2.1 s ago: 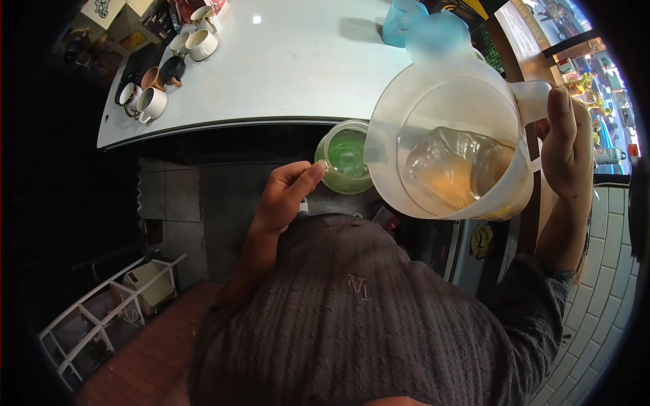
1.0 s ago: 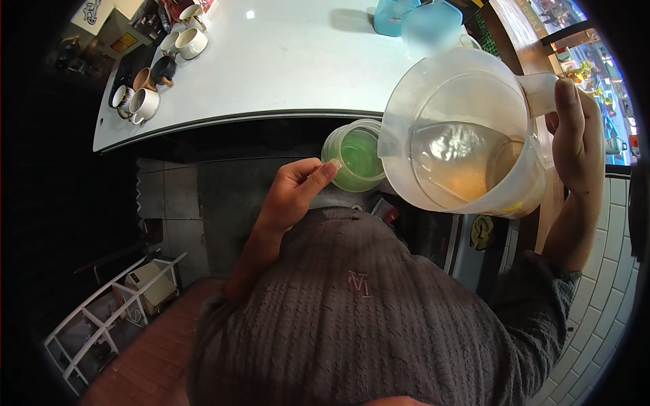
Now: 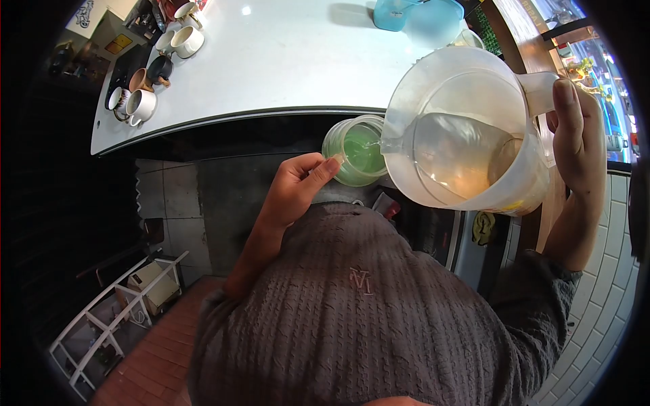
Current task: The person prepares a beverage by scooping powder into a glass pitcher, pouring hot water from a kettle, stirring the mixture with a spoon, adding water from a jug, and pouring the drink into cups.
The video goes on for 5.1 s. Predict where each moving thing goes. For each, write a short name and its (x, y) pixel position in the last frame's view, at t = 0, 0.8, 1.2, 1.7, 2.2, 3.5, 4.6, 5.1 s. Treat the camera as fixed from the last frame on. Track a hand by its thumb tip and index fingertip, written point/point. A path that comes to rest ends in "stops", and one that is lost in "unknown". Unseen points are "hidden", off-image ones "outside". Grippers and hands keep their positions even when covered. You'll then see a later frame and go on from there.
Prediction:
large translucent plastic jug: (467, 132) (473, 140) (478, 144) (480, 145) (482, 148) stops
small glass pitcher: (356, 151) (362, 152) (365, 153) (369, 154) hidden (378, 154) stops
right hand: (553, 75)/(538, 96) (562, 89)/(543, 106) (565, 98)/(546, 115) (571, 103)/(563, 135) (571, 107)/(561, 137) (574, 111)/(566, 139) (578, 115)/(564, 134) (570, 113)/(564, 141)

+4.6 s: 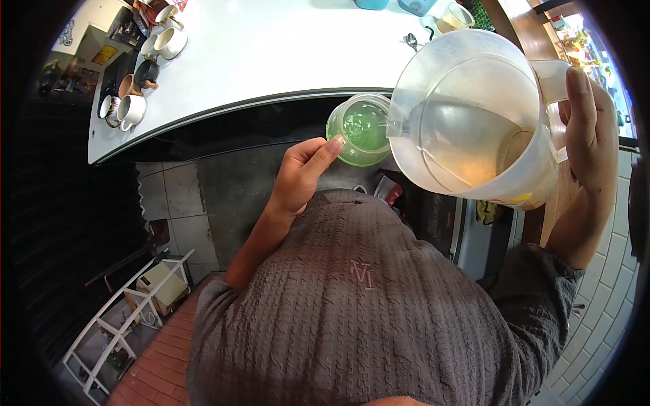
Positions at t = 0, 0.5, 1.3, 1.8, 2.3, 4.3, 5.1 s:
large translucent plastic jug: (474, 118) (475, 115) (476, 118) (479, 119) hidden (490, 119) (491, 120)
small glass pitcher: (361, 130) (362, 127) (364, 129) (366, 130) hidden hidden (381, 115)

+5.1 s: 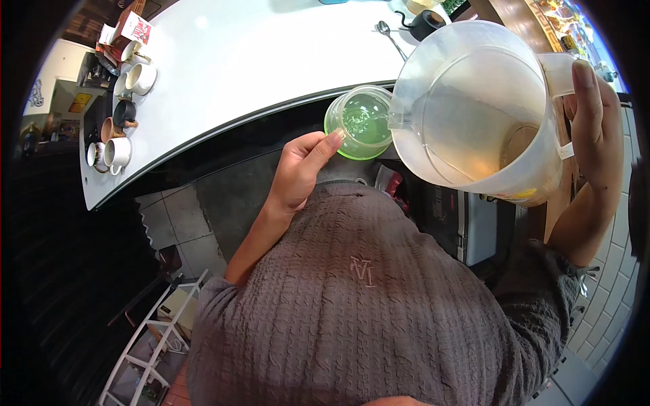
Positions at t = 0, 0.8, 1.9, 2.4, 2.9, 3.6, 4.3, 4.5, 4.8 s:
large translucent plastic jug: (478, 110) (480, 111) (483, 122) (486, 129) (540, 153) (589, 183) (591, 175) stops
small glass pitcher: (361, 123) (363, 116) (367, 124) (376, 122) (452, 122) (504, 146) (435, 95) (377, 66) (322, 37)
left hand: (335, 138)/(344, 153) (339, 127)/(341, 150) (343, 132)/(341, 156) (348, 133)/(339, 157) (421, 122)/(406, 145) (485, 141)/(474, 161) (410, 99)/(402, 122) (349, 73)/(347, 93) (298, 46)/(295, 62)
right hand: (576, 68)/(565, 93) (576, 70)/(562, 87) (583, 87)/(570, 107) (591, 112)/(570, 127) (626, 198)/(600, 182) (620, 240)/(608, 226) (545, 146)/(543, 145) (438, 76)/(441, 75) (399, 52)/(410, 58)

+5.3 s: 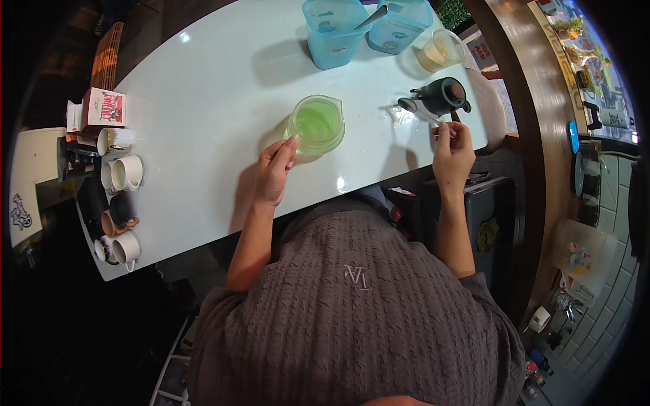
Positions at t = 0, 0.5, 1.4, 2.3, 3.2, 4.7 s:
small glass pitcher: (317, 125) (306, 126) (299, 126) (296, 128) (299, 128) (304, 125)
long metal spoon: (425, 114) (365, 106) (298, 121) (294, 118) (291, 129) (365, 117)
right hand: (443, 124)/(445, 126) (415, 110)/(398, 102) (309, 119)/(308, 114) (302, 120)/(303, 116) (302, 127)/(302, 122) (400, 143)/(396, 134)

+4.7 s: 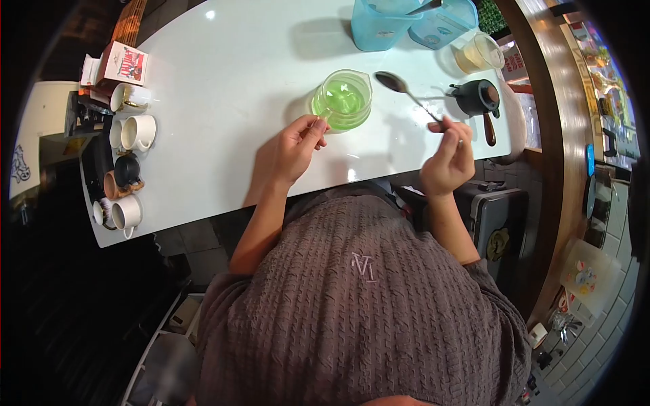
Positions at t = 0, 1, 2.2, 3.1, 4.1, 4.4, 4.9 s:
small glass pitcher: (343, 99) (355, 94) (374, 86) (364, 82) (399, 103) (412, 110) (392, 123)
long metal spoon: (414, 98) (443, 116) (445, 111) stops
left hand: (322, 122)/(329, 129) (309, 115)/(316, 124) (278, 126)/(291, 138) (267, 127)/(283, 140) (259, 134)/(278, 142) (289, 142)/(310, 151) (293, 201)/(312, 200)
right hand: (444, 130)/(442, 120) (449, 138)/(452, 135) (412, 103)/(409, 106) (392, 68)/(387, 56) (437, 88)/(425, 65) (451, 92)/(433, 66) (422, 99)/(392, 79)

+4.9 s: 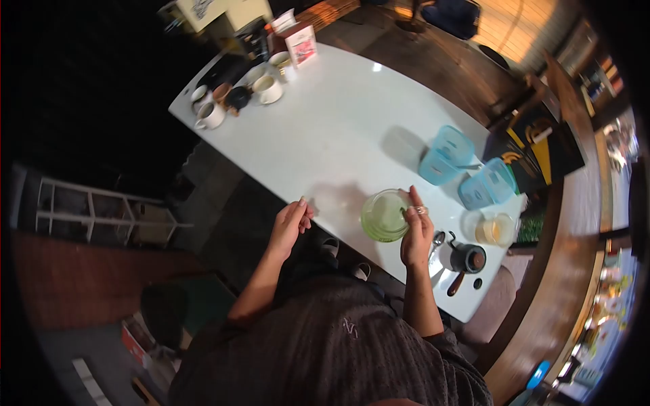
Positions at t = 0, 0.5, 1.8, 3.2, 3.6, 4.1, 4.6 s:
small glass pitcher: (388, 215) (315, 161) (310, 144) (309, 136) (317, 149) (301, 121) (256, 89)
wide off-white ceramic cup: (256, 76) (256, 76) (257, 74) (225, 133) (239, 124) (236, 132) (221, 126)
left hand: (302, 201)/(310, 213) (237, 166)/(244, 176) (249, 83)/(246, 82) (210, 131)/(211, 138) (223, 125)/(222, 135) (219, 132)/(223, 142) (206, 126)/(208, 137)
right hand: (410, 208)/(408, 191) (328, 146)/(331, 137) (317, 132)/(325, 126) (315, 123)/(317, 122) (324, 138)/(329, 135) (302, 104)/(317, 97) (244, 66)/(253, 63)

